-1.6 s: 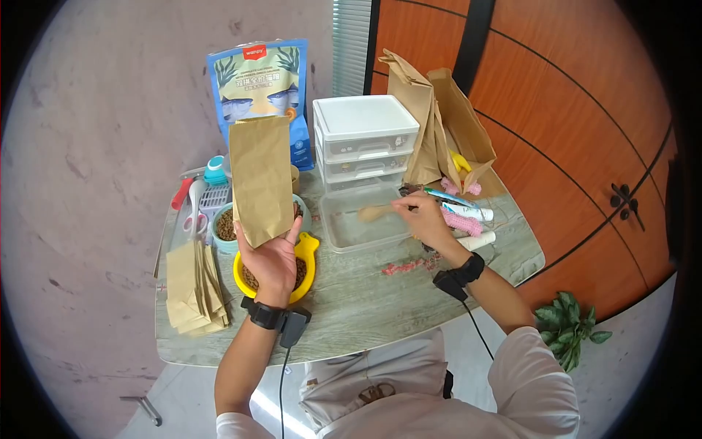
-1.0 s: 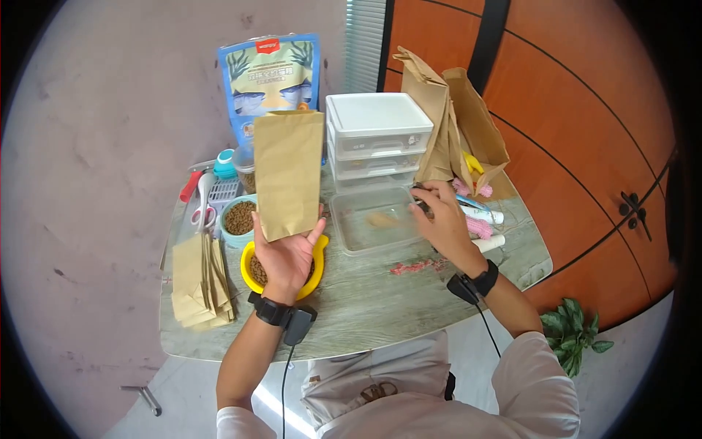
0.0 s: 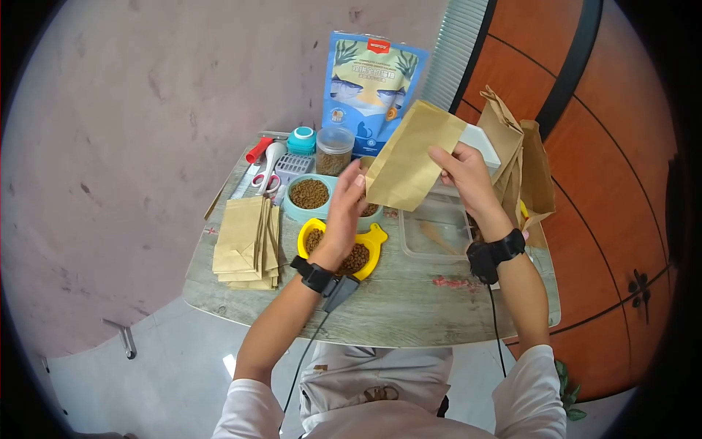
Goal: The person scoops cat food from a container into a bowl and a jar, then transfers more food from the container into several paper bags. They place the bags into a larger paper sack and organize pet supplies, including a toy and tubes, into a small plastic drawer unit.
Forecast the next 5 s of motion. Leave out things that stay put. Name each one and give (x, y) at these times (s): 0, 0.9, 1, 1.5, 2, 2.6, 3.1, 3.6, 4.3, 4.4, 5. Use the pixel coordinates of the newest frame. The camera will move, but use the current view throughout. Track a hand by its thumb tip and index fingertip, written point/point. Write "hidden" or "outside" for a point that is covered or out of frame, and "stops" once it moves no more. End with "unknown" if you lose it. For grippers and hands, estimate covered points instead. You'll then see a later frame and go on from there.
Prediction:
small brown paper bag: (412, 156) (227, 152) (221, 157) (230, 159) (227, 159) (217, 168) (217, 161) (224, 163) (230, 163) (232, 161) (235, 161)
left hand: (352, 174)/(366, 165) (223, 163)/(226, 159) (218, 167)/(222, 163) (224, 170)/(232, 174) (216, 166)/(230, 164) (200, 166)/(227, 161) unknown
right hand: (432, 148)/(426, 150) (243, 143)/(247, 147) (237, 146)/(242, 150) (239, 173)/(248, 167) (242, 161)/(252, 163) (231, 162)/(242, 162) (235, 163)/(242, 161) (238, 164)/(245, 162) (244, 168)/(252, 169) (246, 170)/(254, 170) (252, 183)/(264, 184)

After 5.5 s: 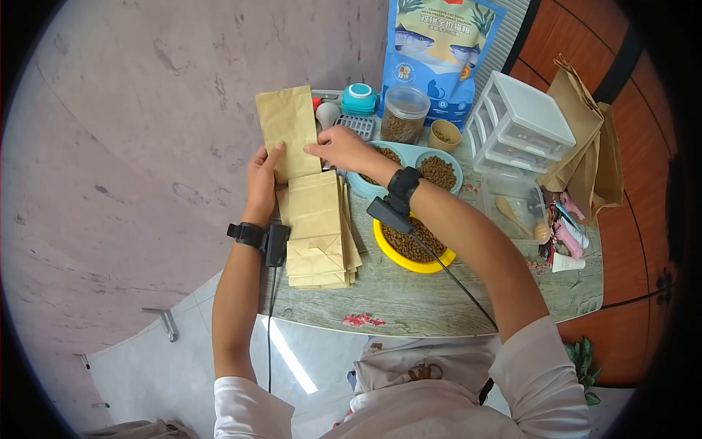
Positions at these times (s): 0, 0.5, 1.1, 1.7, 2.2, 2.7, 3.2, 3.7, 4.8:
wooden spoon: (510, 213) (510, 213) (510, 213) (510, 213) (510, 213) (496, 190) (327, 197) (325, 202) (325, 202)
clear plastic container: (513, 209) (513, 209) (513, 209) (513, 209) (513, 210) (491, 181) (308, 195) (318, 196) (318, 196)
left hand: (281, 145)/(287, 141) (282, 148)/(273, 139) (265, 145)/(263, 134) (180, 151)/(194, 135) (496, 215)/(489, 211) (464, 197)/(465, 176) (234, 229)/(254, 205) (226, 228)/(240, 202) (523, 252)/(528, 248)
right hand: (306, 149)/(321, 157) (313, 151)/(317, 138) (346, 151)/(346, 128) (561, 214)/(557, 209) (550, 219)/(547, 229) (534, 199)/(522, 207) (363, 188)/(358, 199) (455, 203)/(440, 203) (600, 177)/(616, 166)

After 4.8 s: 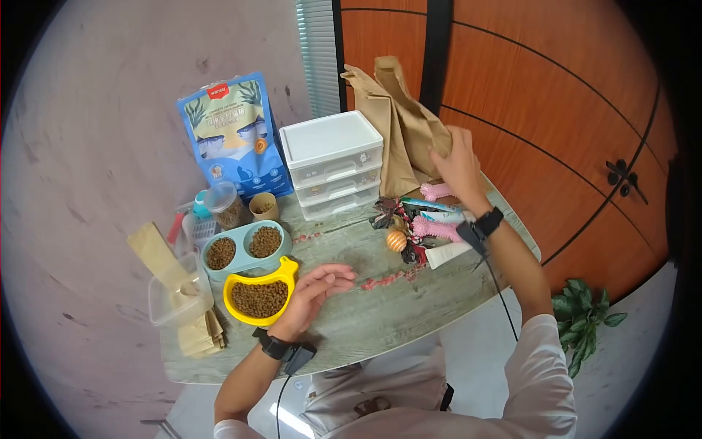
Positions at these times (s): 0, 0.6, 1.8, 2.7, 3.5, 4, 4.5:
large open-topped paper sack: (418, 119) (426, 98) (432, 121) (451, 123) (450, 122) (471, 108) (491, 124)
large paper sack with crumpled top: (383, 130) (383, 130) (393, 139) (421, 124) (414, 129) (405, 125) (405, 125)
left hand: (333, 278)/(348, 270) (345, 288)/(361, 282) (410, 123)/(391, 127) (436, 118)/(427, 131) (429, 130)/(408, 129) (461, 150)/(442, 127) (468, 167)/(469, 140)
right hand: (432, 148)/(448, 123) (441, 71)/(446, 77) (434, 111)/(444, 112) (456, 91)/(459, 100) (457, 131)/(459, 122) (487, 88)/(486, 96) (508, 84)/(502, 79)

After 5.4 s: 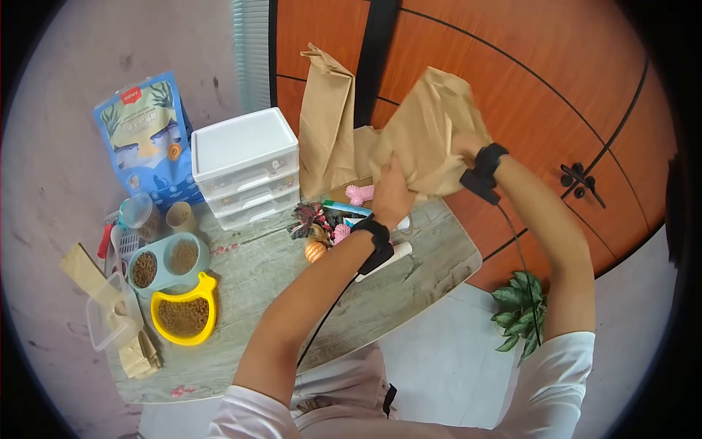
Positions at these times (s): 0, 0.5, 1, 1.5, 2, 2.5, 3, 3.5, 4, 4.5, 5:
large open-topped paper sack: (430, 134) (419, 139) (421, 136) (411, 126) (390, 98) (373, 113) (377, 111) (381, 107) stops
large paper sack with crumpled top: (328, 126) (328, 126) (328, 126) (328, 126) (328, 126) (327, 112) (329, 120) stops
yellow rubber chicken toy: hidden hidden (424, 115) (399, 99) hidden hidden hidden hidden hidden hidden hidden
left hand: (408, 189)/(392, 148) (409, 193)/(388, 153) (408, 187)/(385, 153) (399, 174)/(385, 144) (397, 139)/(382, 107) (346, 131)/(325, 101) (347, 150)/(328, 123) (261, 242)/(268, 226) (267, 276)/(274, 261) (256, 274)/(263, 259) (263, 276)/(271, 264)
right hand: (460, 157)/(458, 152) (426, 83)/(423, 88) (424, 92)/(424, 89) (421, 105)/(444, 74) (415, 73)/(416, 74) (379, 76)/(382, 82) (398, 74)/(385, 84) (424, 106)/(409, 108) (331, 185)/(327, 177) (275, 262)/(268, 244) (315, 236)/(305, 225)

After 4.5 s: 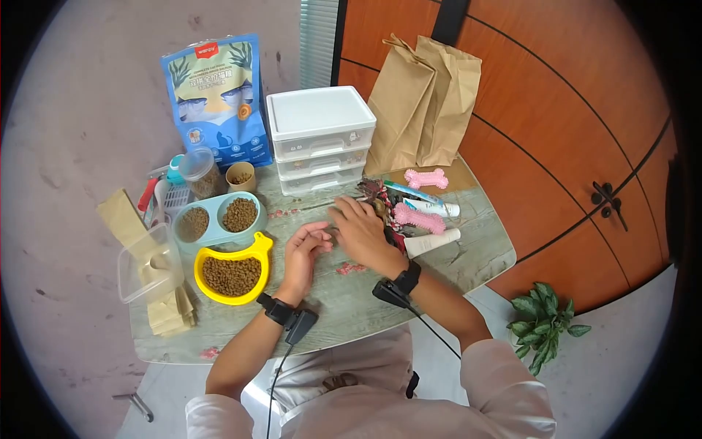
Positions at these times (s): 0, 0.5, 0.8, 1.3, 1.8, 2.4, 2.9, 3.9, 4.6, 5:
clear bottom drawer: (321, 182) (321, 182) (321, 182) (321, 182) (323, 188) (331, 195) (338, 200) (330, 202) stops
plain white tube: (431, 241) (431, 241) (431, 241) (431, 241) (431, 241) (431, 241) (431, 241) (389, 219) (330, 211) (330, 211)
left hand: (320, 238)/(328, 225) (326, 241)/(335, 230) (325, 240)/(334, 230) (313, 233)/(312, 216) (315, 235)/(314, 216) (300, 200)/(299, 179) (307, 177)/(309, 161) (304, 239)/(303, 217) (299, 240)/(297, 216) (297, 240)/(296, 218)
right hand: (337, 229)/(333, 211) (376, 210)/(368, 200) (381, 212)/(371, 198) (328, 184)/(327, 187) (332, 175)/(330, 184) (339, 190)/(334, 205) (341, 204)/(337, 217) (393, 233)/(389, 209) (402, 213)/(400, 200) (439, 227)/(437, 213)

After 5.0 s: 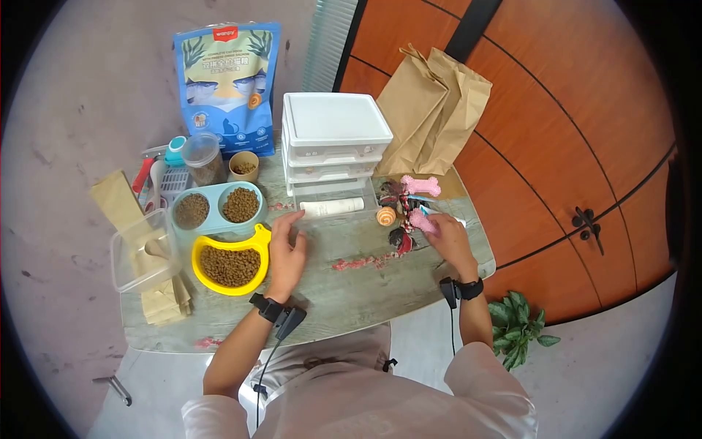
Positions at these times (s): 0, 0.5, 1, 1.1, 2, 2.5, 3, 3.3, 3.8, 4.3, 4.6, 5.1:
clear bottom drawer: (335, 200) (335, 200) (335, 200) (335, 200) (336, 199) (340, 183) (350, 184) hidden hidden hidden hidden hidden
clear middle drawer: (332, 171) (332, 171) (332, 171) (332, 171) (332, 171) (332, 171) (342, 168) (344, 178) (343, 187) stops
spiky pink bone toy: (423, 223) (332, 195) (319, 196) (318, 196) (348, 174) stops
rope toy with orange ball: (394, 213) (394, 213) (394, 213) (394, 213) (394, 213) (394, 213) (394, 213) (394, 213) (394, 213) (394, 213) (396, 214) (436, 174)
left hand: (301, 237)/(301, 215) (300, 235)/(302, 216) (299, 234)/(303, 216) (299, 234)/(304, 216) (333, 160)/(336, 127) (326, 166)/(338, 129) (319, 164)/(340, 129) (324, 165)/(341, 128) (326, 161)/(337, 128) (307, 218)/(311, 190) (310, 222)/(303, 191) (309, 233)/(286, 201)
right hand: (430, 234)/(430, 221) (344, 200)/(337, 188) (339, 201)/(334, 192) (338, 197)/(335, 190) (340, 208)/(328, 220) (329, 190)/(324, 192) (341, 175)/(333, 173) (340, 181)/(336, 185) (341, 214)/(336, 210) (424, 224)/(425, 216) (406, 220)/(414, 212) (445, 178)/(446, 171)

